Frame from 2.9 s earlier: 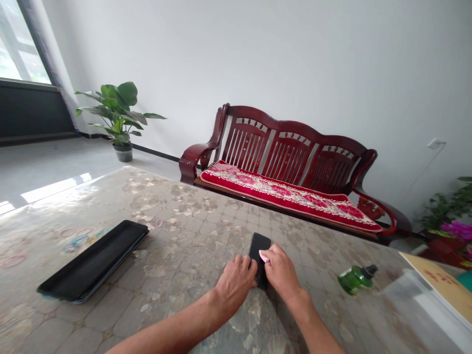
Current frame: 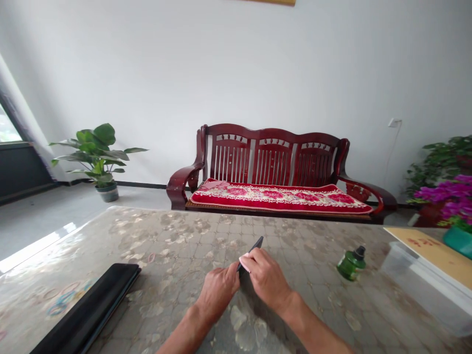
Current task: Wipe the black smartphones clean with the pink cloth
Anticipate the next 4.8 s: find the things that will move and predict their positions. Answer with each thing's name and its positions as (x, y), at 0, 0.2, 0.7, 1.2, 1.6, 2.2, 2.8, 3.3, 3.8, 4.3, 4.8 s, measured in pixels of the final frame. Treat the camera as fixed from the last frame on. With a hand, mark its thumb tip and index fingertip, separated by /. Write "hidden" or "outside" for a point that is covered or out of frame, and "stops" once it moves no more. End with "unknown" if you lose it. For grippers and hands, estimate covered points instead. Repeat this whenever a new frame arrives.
black smartphone: (247, 259) (243, 266) (243, 264) (256, 256) (259, 250) (249, 252) (247, 253) (240, 258) (243, 254) (233, 255) (219, 268)
small pink cloth: (244, 262) (256, 249) (260, 246) (266, 244) (271, 238) (262, 237) (267, 238) (260, 236) (255, 245) (245, 249) (233, 258)
left hand: (231, 272)/(237, 271) (231, 270)/(237, 269) (230, 270)/(235, 268) (251, 257)/(250, 257) (255, 249)/(255, 252) (246, 249)/(247, 248) (243, 250)/(244, 248) (241, 244)/(243, 241) (240, 244)/(240, 243) (228, 250)/(227, 248) (208, 270)/(209, 270)
right hand: (252, 263)/(243, 264) (261, 254)/(253, 256) (264, 251)/(257, 256) (271, 248)/(263, 253) (278, 245)/(266, 236) (272, 245)/(258, 234) (275, 245)/(262, 234) (262, 239)/(255, 233) (259, 249)/(249, 242) (254, 256)/(241, 246) (244, 263)/(231, 260)

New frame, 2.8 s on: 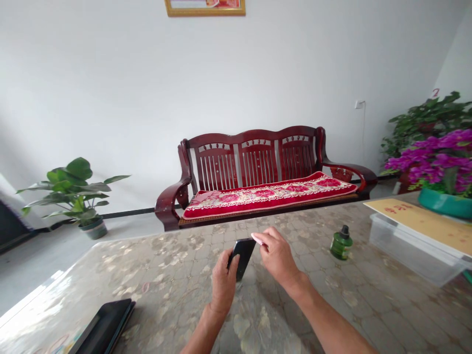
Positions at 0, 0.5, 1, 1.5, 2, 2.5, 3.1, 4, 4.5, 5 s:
black smartphone: (240, 259) (234, 265) (236, 260) (226, 265) (215, 281) (218, 290) (233, 273) (245, 287) (248, 289) (249, 294)
small pink cloth: (257, 239) (250, 238) (247, 249) (237, 255) (227, 268) (228, 273) (246, 257) (261, 248) (253, 260) (249, 269)
left hand: (236, 256)/(237, 254) (233, 251)/(235, 248) (231, 251)/(232, 250) (220, 260)/(219, 259) (203, 286)/(205, 285) (203, 303)/(204, 299) (225, 278)/(225, 279) (245, 273)/(244, 278) (243, 291)/(241, 269) (248, 334)/(248, 286)
right hand: (265, 244)/(250, 236) (251, 241)/(244, 237) (251, 252)/(240, 247) (247, 260)/(232, 253) (238, 269)/(225, 270) (237, 272)/(227, 276) (252, 260)/(239, 254) (259, 250)/(257, 245) (260, 263)/(249, 260) (255, 271)/(245, 274)

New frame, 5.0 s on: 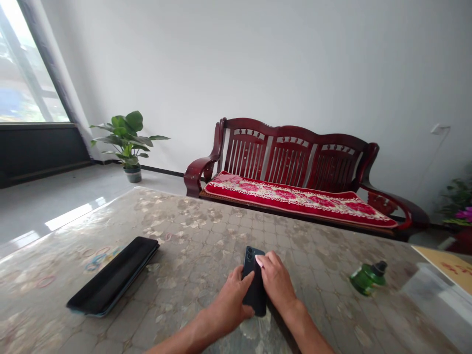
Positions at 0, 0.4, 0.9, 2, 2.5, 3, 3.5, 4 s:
black smartphone: (255, 282) (254, 282) (272, 273) (264, 278) (265, 286) (265, 288) stops
small pink cloth: (260, 260) (259, 260) (283, 246) (276, 252) (278, 256) (276, 258) (259, 272) (261, 267)
left hand: (246, 315)/(255, 274) (247, 315)/(256, 280) (266, 308)/(278, 291) (273, 278)/(268, 265) (263, 293)/(261, 270) (255, 324)/(261, 277) (256, 326)/(266, 291) (264, 321)/(264, 291)
right hand: (266, 264)/(255, 262) (266, 266)/(255, 259) (284, 247)/(284, 246) (279, 253)/(276, 249) (280, 255)/(278, 250) (277, 257)/(275, 253) (264, 274)/(254, 276) (266, 269)/(257, 272)

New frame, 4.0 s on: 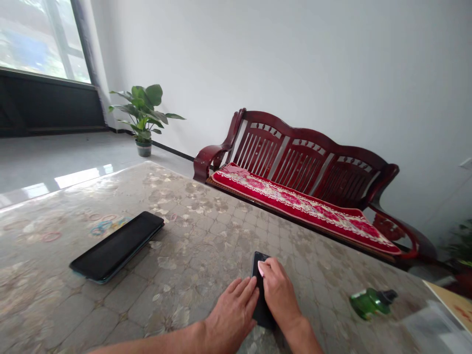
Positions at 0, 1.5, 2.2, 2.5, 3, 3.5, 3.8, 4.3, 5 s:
small pink cloth: (262, 267) (270, 269) (272, 259) (271, 273) (273, 275) (270, 273) (271, 264) (273, 266) (274, 277)
left hand: (257, 321)/(261, 292) (247, 310)/(258, 290) (242, 309)/(258, 292) (247, 310)/(260, 292) (242, 308)/(259, 293) (243, 312)/(260, 292) (242, 312)/(260, 292) (242, 311)/(260, 292) (248, 313)/(261, 294)
right hand: (267, 271)/(257, 271) (275, 272)/(267, 273) (277, 265)/(268, 269) (278, 277)/(268, 279) (281, 278)/(270, 279) (277, 276)/(268, 278) (276, 270)/(268, 270) (279, 270)/(270, 272) (281, 283)/(269, 277)

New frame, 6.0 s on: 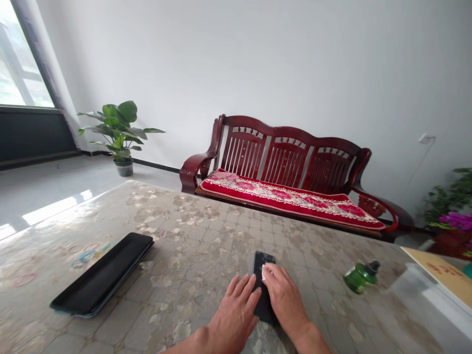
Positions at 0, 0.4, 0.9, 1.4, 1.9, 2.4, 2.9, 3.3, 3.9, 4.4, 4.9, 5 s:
black smartphone: (264, 287) (264, 286) (263, 287) (264, 286) (265, 286) (264, 286) (264, 280) (264, 279) (264, 269) stops
small pink cloth: (264, 271) (261, 274) (260, 272) (264, 275) (268, 273) (269, 271) (269, 271) (268, 264) (263, 265) (261, 262) (267, 259) (271, 253)
left hand: (260, 317)/(262, 292) (259, 318)/(263, 292) (261, 319)/(263, 296) (259, 318)/(263, 296) (260, 319)/(262, 295) (258, 320)/(261, 293) (260, 311)/(262, 287) (258, 306)/(262, 286) (259, 293)/(263, 279) stops
right hand: (269, 276)/(259, 269) (266, 278)/(256, 273) (263, 275)/(256, 277) (268, 278)/(259, 276) (272, 276)/(263, 276) (271, 275)/(264, 274) (270, 274)/(263, 274) (270, 269)/(263, 270) (266, 267)/(259, 270) (265, 266)/(257, 268) (270, 263)/(262, 262) (273, 258)/(266, 257)

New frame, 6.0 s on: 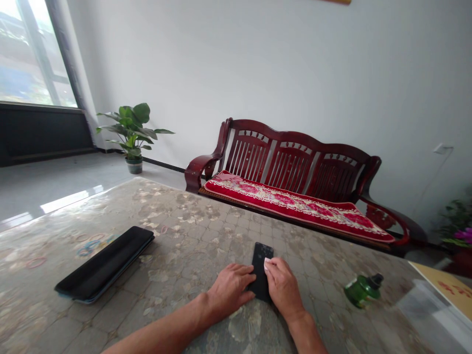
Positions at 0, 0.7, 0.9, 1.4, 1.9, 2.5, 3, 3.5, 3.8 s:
black smartphone: (261, 272) (260, 270) (261, 271) (261, 272) (260, 271) (260, 273) (252, 266) (260, 285) (262, 281)
small pink cloth: (267, 264) (257, 268) (267, 263) (268, 266) (268, 264) (268, 265) (272, 260) (265, 258) (260, 255)
left hand: (252, 296)/(257, 280) (252, 297)/(254, 288) (252, 297)/(254, 286) (248, 299)/(255, 284) (244, 271)/(260, 261) (249, 266)/(269, 257) (249, 282)/(244, 263) (250, 315)/(258, 290) (257, 312)/(259, 291)
right hand: (268, 268)/(261, 268) (259, 271)/(252, 272) (266, 267)/(261, 267) (269, 267)/(263, 271) (270, 268)/(262, 272) (270, 269)/(263, 271) (275, 264)/(267, 263) (269, 261)/(261, 260) (263, 258)/(256, 258)

